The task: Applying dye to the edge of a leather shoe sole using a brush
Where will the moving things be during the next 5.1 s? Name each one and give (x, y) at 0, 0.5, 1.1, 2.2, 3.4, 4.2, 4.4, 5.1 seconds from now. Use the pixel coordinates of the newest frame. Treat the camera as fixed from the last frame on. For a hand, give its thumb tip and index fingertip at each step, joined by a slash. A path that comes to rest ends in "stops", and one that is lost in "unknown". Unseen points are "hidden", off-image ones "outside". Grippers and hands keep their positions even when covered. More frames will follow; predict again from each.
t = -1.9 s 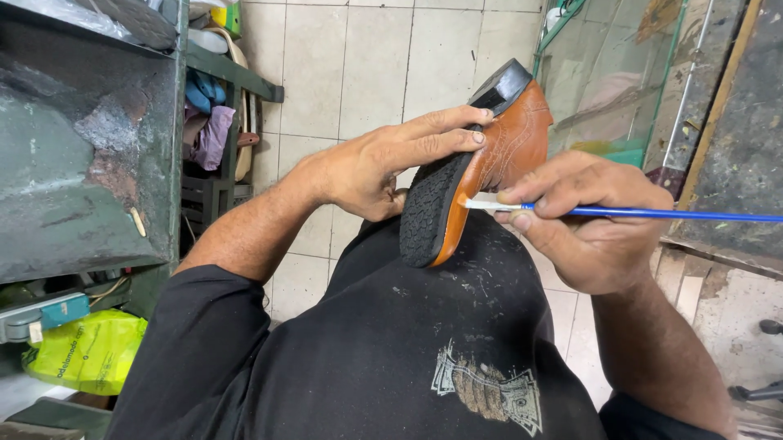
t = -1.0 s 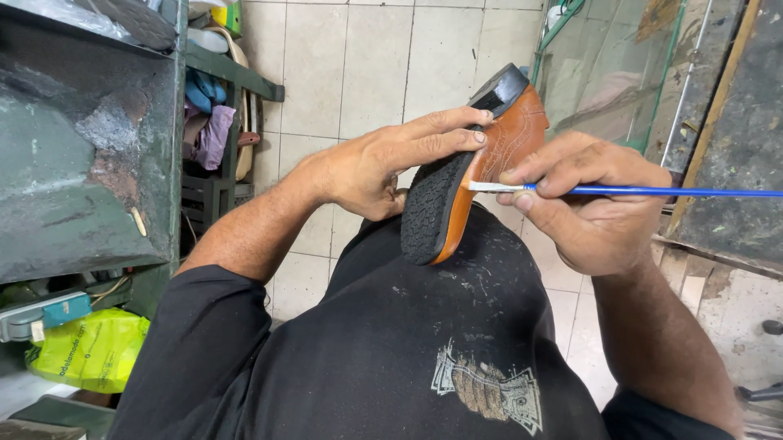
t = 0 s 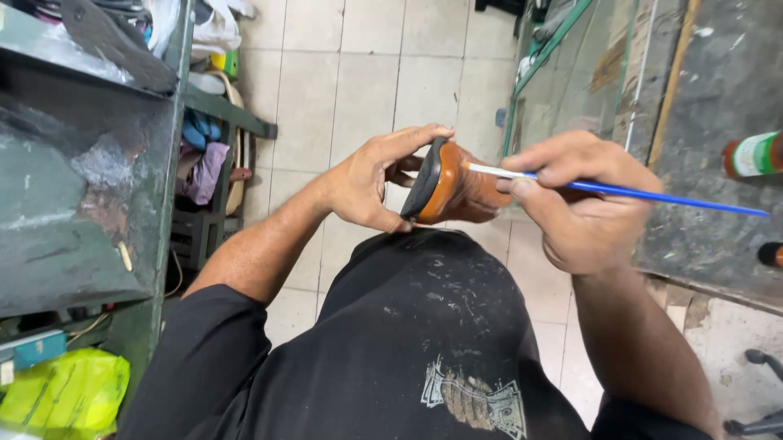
brown leather shoe: (455, 183) (456, 178) (460, 194) (473, 201) (470, 192) (463, 192) (462, 195) (460, 201)
blue-handled paintbrush: (612, 191) (563, 254) (714, 95) (622, 218) (642, 150) (658, 159) (663, 158) (674, 177)
left hand: (411, 226)/(448, 131) (418, 224)/(454, 121) (428, 198)/(486, 116) (456, 169)/(493, 124) (446, 125)/(475, 133) (435, 128)/(464, 135) (441, 137)/(468, 149) (436, 138)/(464, 153)
right hand: (513, 176)/(544, 184) (471, 219)/(486, 237) (608, 76)/(653, 85) (530, 182)/(540, 195) (554, 124)/(576, 145) (557, 123)/(571, 155) (558, 117)/(566, 148) (577, 133)/(602, 158)

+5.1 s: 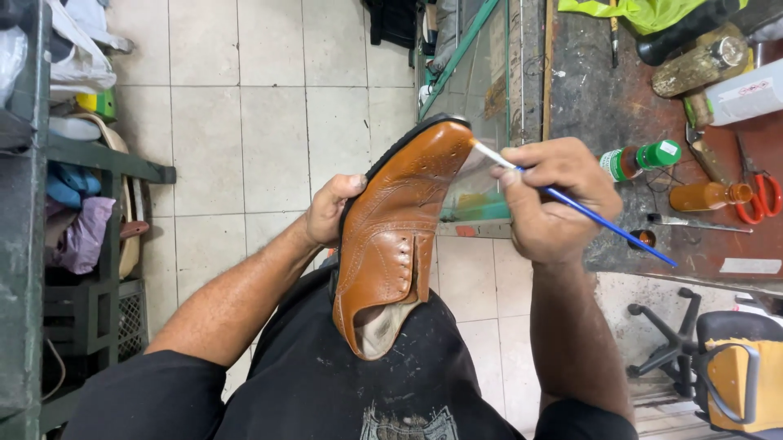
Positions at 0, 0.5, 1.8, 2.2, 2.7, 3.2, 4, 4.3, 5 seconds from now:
brown leather shoe: (395, 235) (390, 232) (406, 240) (401, 246) (399, 251) (406, 248) (408, 228) (414, 233) (448, 260)
blue-handled paintbrush: (573, 203) (581, 199) (516, 244) (497, 258) (494, 270) (510, 267) (706, 264) (713, 265) (570, 293)
left hand: (363, 177)/(392, 189) (352, 180)/(377, 189) (411, 177)/(408, 179) (413, 182)/(400, 178) (413, 188)/(399, 177) (422, 187)/(403, 186) (403, 182)/(397, 173) (413, 187)/(400, 178) (473, 202)/(441, 192)
right hand: (493, 172)/(517, 191) (498, 171)/(526, 185) (431, 236)/(452, 246) (421, 243)/(440, 255) (414, 250)/(436, 266) (446, 234)/(466, 253) (669, 252)/(673, 251) (672, 248)/(681, 250) (515, 280)/(536, 295)

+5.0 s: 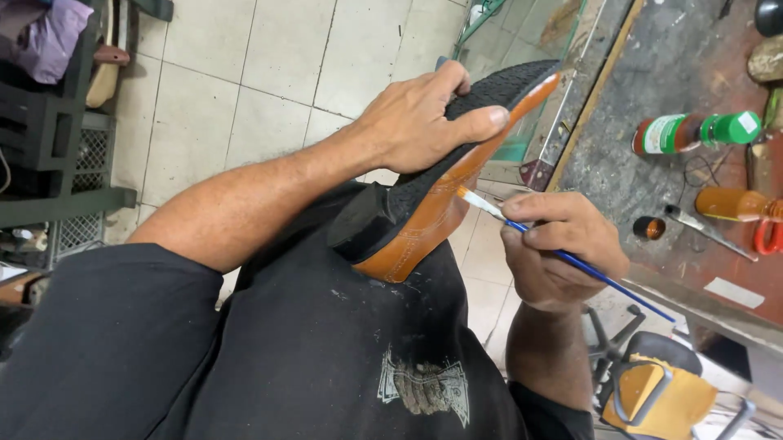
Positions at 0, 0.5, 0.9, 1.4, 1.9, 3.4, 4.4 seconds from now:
blue-handled paintbrush: (565, 255) (552, 243) (576, 225) (588, 215) (579, 226) (584, 225) (600, 195)
left hand: (497, 113)/(461, 102) (494, 113)/(454, 89) (490, 111)/(454, 91) (488, 113)/(455, 92) (482, 113)/(452, 94) (481, 116)/(451, 100) (466, 114)/(446, 97)
right hand: (508, 223)/(526, 246) (488, 203)/(506, 233) (522, 182)/(537, 207) (539, 172)/(549, 191) (524, 177)/(534, 202) (531, 171)/(536, 196) (535, 169)/(539, 197)

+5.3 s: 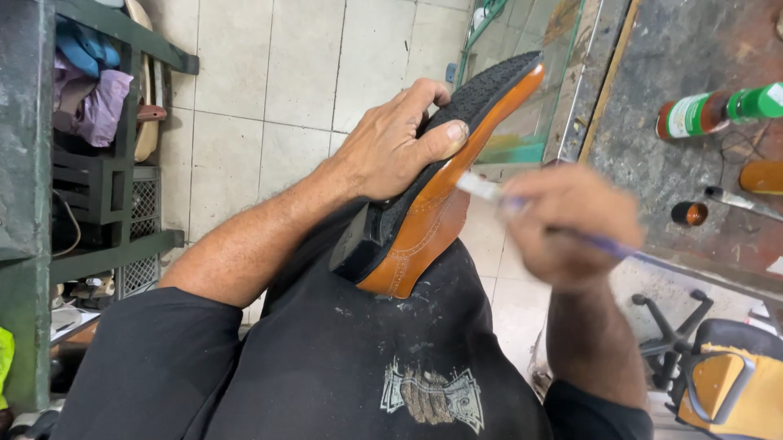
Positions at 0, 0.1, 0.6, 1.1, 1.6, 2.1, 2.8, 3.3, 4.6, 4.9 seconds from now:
brown leather shoe: (431, 186) (430, 188) (433, 186) (436, 184) (443, 183) (442, 181) (441, 182) (438, 182) (428, 175) (353, 142)
blue-handled paintbrush: (585, 236) (602, 198) (636, 168) (636, 189) (651, 200) (681, 180) (613, 213) (674, 167) (631, 161) (633, 215)
left hand: (456, 128)/(445, 110) (456, 130)/(445, 113) (444, 132)/(449, 110) (421, 132)/(455, 112) (435, 137)/(459, 108) (440, 135)/(460, 107) (444, 132)/(461, 106) (443, 131)/(462, 106) (436, 104)/(444, 112) (291, 110)/(362, 74)
right hand: (505, 194)/(519, 207) (528, 166)/(540, 191) (571, 145)/(562, 173) (571, 159)/(562, 181) (586, 149)/(587, 168) (596, 125)/(611, 155) (561, 151)/(548, 183) (603, 121)/(594, 148) (584, 128)/(571, 156) (617, 198)/(602, 204)

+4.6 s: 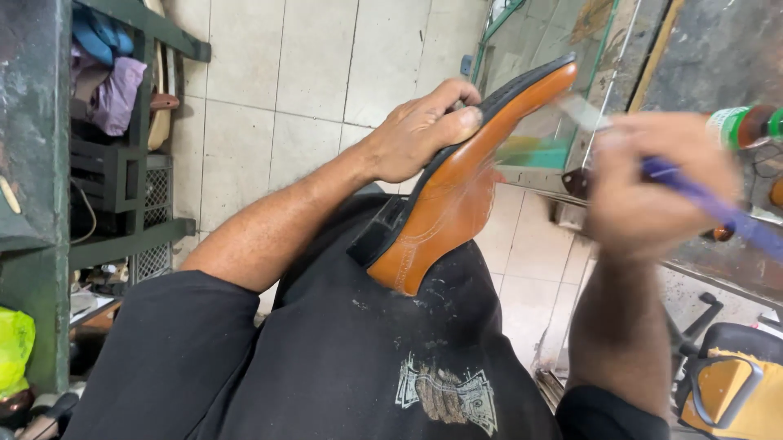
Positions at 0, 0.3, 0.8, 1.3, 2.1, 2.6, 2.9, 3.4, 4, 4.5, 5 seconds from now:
brown leather shoe: (455, 181) (379, 145) (373, 54) (314, 44) (354, 16) (444, 52) (444, 58) (491, 75) (528, 141) (607, 172) (618, 172)
blue-handled paintbrush: (673, 177) (668, 229) (502, 82) outside outside (722, 226) outside outside outside outside (751, 295)
left hand: (469, 111)/(473, 116) (320, 113)/(390, 75) (336, 110)/(329, 32) (317, 115)/(276, 44) outside (427, 6)/outside outside (500, 1)/outside (542, 86)/(522, 66) (655, 128)/(603, 102) (684, 164)/(609, 105)
right hand: (623, 140)/(609, 169) (651, 211)/(634, 216) (453, 100)/(449, 76) (361, 14)/outside (390, 7)/outside (735, 200)/(673, 191) outside (772, 247)/(782, 251) outside (694, 292)/(738, 312) (674, 254)/(703, 271)

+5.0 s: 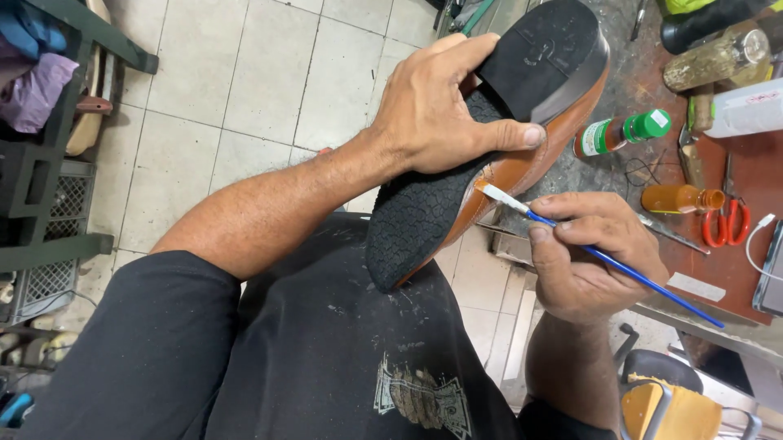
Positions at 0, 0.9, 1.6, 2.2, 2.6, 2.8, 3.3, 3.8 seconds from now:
left hand: (540, 137)/(482, 86) (547, 157)/(510, 76) (542, 157)/(515, 78) (539, 160)/(508, 89) (535, 159)/(506, 87) (532, 160)/(507, 84) (529, 154)/(497, 88) (531, 156)/(495, 93)
right hand: (538, 220)/(561, 235) (551, 214)/(564, 232) (539, 214)/(558, 235) (527, 217)/(547, 240) (520, 216)/(542, 238) (528, 206)/(548, 234) (529, 226)/(543, 241) (517, 217)/(537, 237)

